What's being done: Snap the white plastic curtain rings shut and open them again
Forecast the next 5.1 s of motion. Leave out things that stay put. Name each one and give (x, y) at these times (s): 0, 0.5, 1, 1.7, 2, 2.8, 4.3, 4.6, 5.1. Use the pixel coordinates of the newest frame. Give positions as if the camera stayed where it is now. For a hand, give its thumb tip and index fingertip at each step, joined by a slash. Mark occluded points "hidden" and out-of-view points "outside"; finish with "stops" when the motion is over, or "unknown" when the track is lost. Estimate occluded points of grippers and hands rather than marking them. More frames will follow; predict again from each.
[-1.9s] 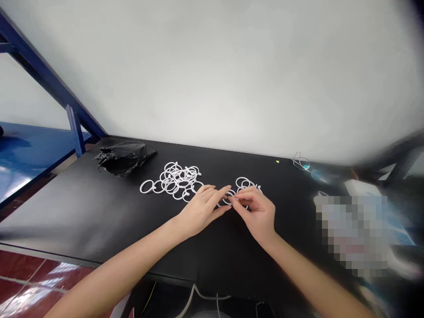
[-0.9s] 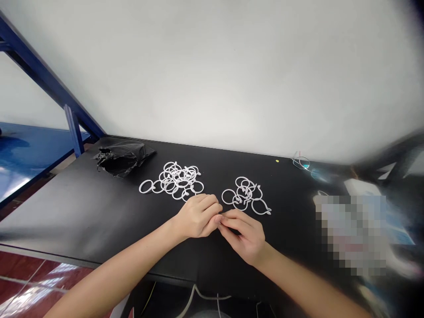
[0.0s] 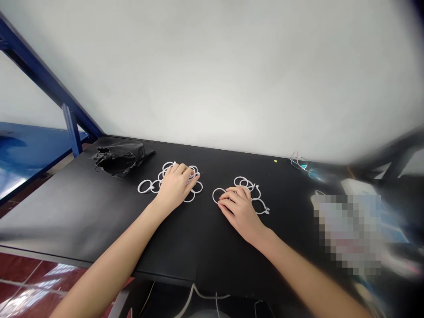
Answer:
white plastic curtain ring: (219, 195) (214, 200) (210, 199) (206, 199) (204, 198) hidden hidden hidden hidden
white plastic curtain ring: (238, 201) (238, 201) (238, 201) (237, 201) (238, 201) (225, 203) hidden hidden hidden
white plastic curtain ring: hidden hidden hidden hidden hidden hidden (217, 217) (211, 209) (203, 200)
left hand: (198, 175)/(194, 175) (218, 187)/(223, 196) (218, 217)/(217, 219) (208, 185)/(203, 185) (207, 184)/(205, 182) (224, 199)/(219, 206) (221, 216)/(217, 216) (217, 237)/(220, 230) (215, 192)/(205, 192)
right hand: (222, 202)/(219, 208) (225, 205)/(221, 198) (220, 222)/(217, 227) (230, 212)/(235, 215) (231, 208)/(236, 212) (229, 201)/(228, 205) (221, 228)/(218, 227) (220, 239)/(216, 241) (227, 205)/(230, 204)

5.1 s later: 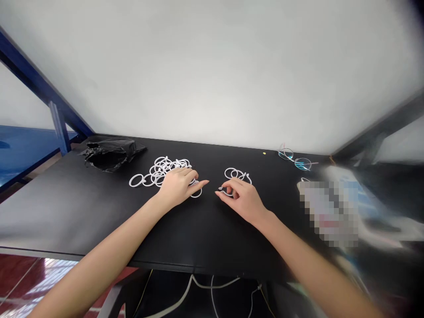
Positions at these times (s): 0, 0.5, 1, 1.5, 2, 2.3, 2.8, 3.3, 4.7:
white plastic curtain ring: (227, 191) (221, 191) (207, 195) (204, 190) (198, 174) stops
white plastic curtain ring: (251, 193) (251, 193) (251, 193) (247, 196) (243, 199) (211, 200) (208, 196) hidden hidden
white plastic curtain ring: (246, 180) (246, 180) (246, 180) (246, 180) (246, 180) (246, 180) (246, 180) (246, 180) (235, 190)
left hand: (207, 180)/(197, 181) (220, 203)/(220, 176) (216, 211)/(222, 195) (212, 203)/(217, 186) (206, 186)/(205, 173) (223, 201)/(216, 205) (215, 191)/(218, 189) (210, 223)/(209, 216) (224, 199)/(219, 183)
right hand: (219, 191)/(221, 191) (225, 192)/(221, 189) (220, 200)/(215, 199) (222, 192)/(220, 188) (245, 207)/(253, 211) (215, 205)/(217, 212) (217, 207)/(214, 206) (212, 224)/(200, 223) (236, 187)/(240, 187)

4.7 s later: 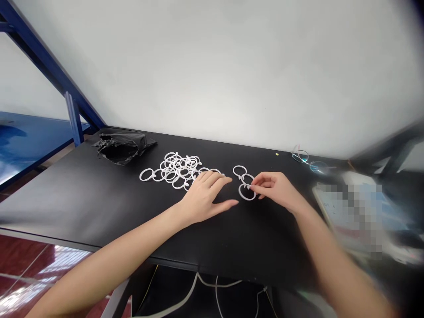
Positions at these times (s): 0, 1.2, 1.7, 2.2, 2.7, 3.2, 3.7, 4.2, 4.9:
white plastic curtain ring: (247, 192) (231, 198) (229, 199) (228, 197) (220, 193) hidden hidden hidden hidden
white plastic curtain ring: (248, 179) (248, 179) (248, 179) (248, 179) (248, 181) (250, 192) (235, 190) (233, 201) (235, 216)
white plastic curtain ring: (240, 170) (240, 170) (240, 170) (240, 170) (240, 170) (259, 188) (245, 183) (248, 200) (235, 181)
left hand: (237, 201)/(232, 183) (239, 211)/(236, 196) (234, 205)/(229, 198) (231, 198)/(224, 200) (227, 186)/(225, 180) (232, 198)/(234, 196) (236, 200)/(236, 200) (243, 210)/(231, 205) (240, 204)/(233, 185)
right hand: (248, 188)/(251, 188) (234, 202)/(232, 196) (232, 204)/(230, 198) (230, 202)/(226, 200) (253, 188)/(252, 191) (253, 179)/(257, 189) (250, 176)/(248, 186) (253, 196)/(258, 204) (240, 187)/(240, 184)

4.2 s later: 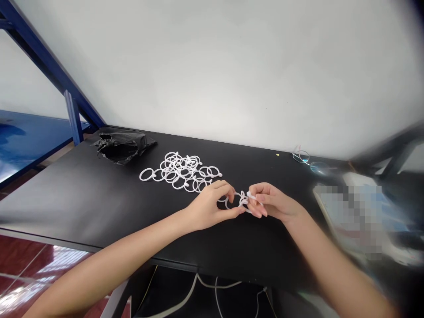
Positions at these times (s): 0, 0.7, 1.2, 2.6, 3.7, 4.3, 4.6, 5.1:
white plastic curtain ring: (234, 201) (237, 217) (237, 217) (241, 193) (226, 187) (226, 218) hidden hidden
white plastic curtain ring: (252, 202) (237, 182) (228, 191) (221, 187) hidden hidden hidden hidden
pile of white curtain rings: (181, 171) (181, 171) (181, 171) (181, 171) (181, 171) (187, 173) (189, 173) (199, 178)
left hand: (244, 211)/(232, 206) (241, 205)/(234, 186) (238, 204)/(236, 185) (223, 193)/(227, 183) (232, 193)/(232, 183) (171, 152)/(172, 144) (166, 158)/(167, 149) (201, 173)/(201, 161)
right hand: (254, 197)/(259, 205) (241, 188)/(241, 185) (235, 196)/(235, 191) (241, 188)/(245, 194) (239, 194)/(236, 195) (218, 212)/(218, 185) (205, 204)/(212, 172) (204, 190)/(205, 168)

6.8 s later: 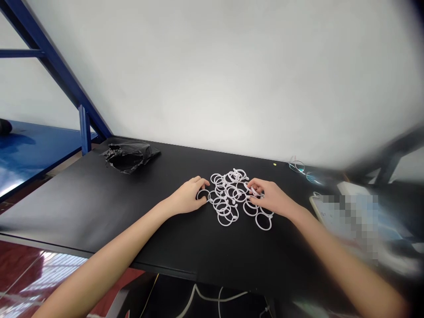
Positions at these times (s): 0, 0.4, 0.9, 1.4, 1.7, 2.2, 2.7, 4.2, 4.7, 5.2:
bunch of white curtain rings: (255, 192) (255, 187) (251, 194) (257, 184) (241, 185) (219, 196) (217, 200) (222, 210) stops
left hand: (204, 196)/(210, 188) (204, 190)/(207, 193) (212, 193)/(215, 190) (215, 188)/(209, 193) (235, 201)/(236, 180) (224, 193)/(226, 188) (226, 197)/(235, 184) (235, 218)/(242, 201) (233, 224)/(241, 201) (220, 213)/(233, 196)
right hand: (252, 197)/(248, 191) (255, 191)/(252, 187) (252, 201)/(245, 194) (255, 189)/(254, 180) (237, 190)/(237, 179) (230, 195)/(229, 186) (226, 200)/(225, 197) (226, 217)/(216, 218) (226, 200)/(217, 228) (214, 211)/(216, 224)

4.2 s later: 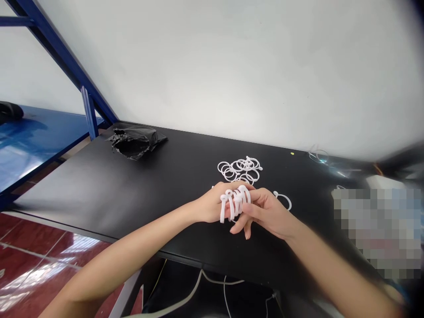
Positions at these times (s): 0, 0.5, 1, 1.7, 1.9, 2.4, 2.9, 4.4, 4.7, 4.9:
bunch of white curtain rings: (235, 202) (237, 205) (236, 203) (241, 197) (242, 197) (239, 202) (243, 217) (186, 158) stops
left hand: (250, 212)/(258, 194) (247, 218)/(256, 193) (231, 205)/(245, 187) (234, 194)/(241, 184) (234, 193)/(247, 181) (234, 201)/(233, 204) (246, 218)/(251, 214) (179, 161)/(180, 150) (179, 157)/(179, 150) (202, 199)/(205, 186)
right hand: (241, 211)/(228, 212) (240, 192)/(229, 221) (226, 204)/(227, 217) (237, 198)/(235, 220) (240, 195)/(235, 217) (235, 195)/(227, 225) (242, 219)/(245, 266) (254, 175)/(247, 178) (281, 199)/(280, 193) (289, 216)/(284, 204)

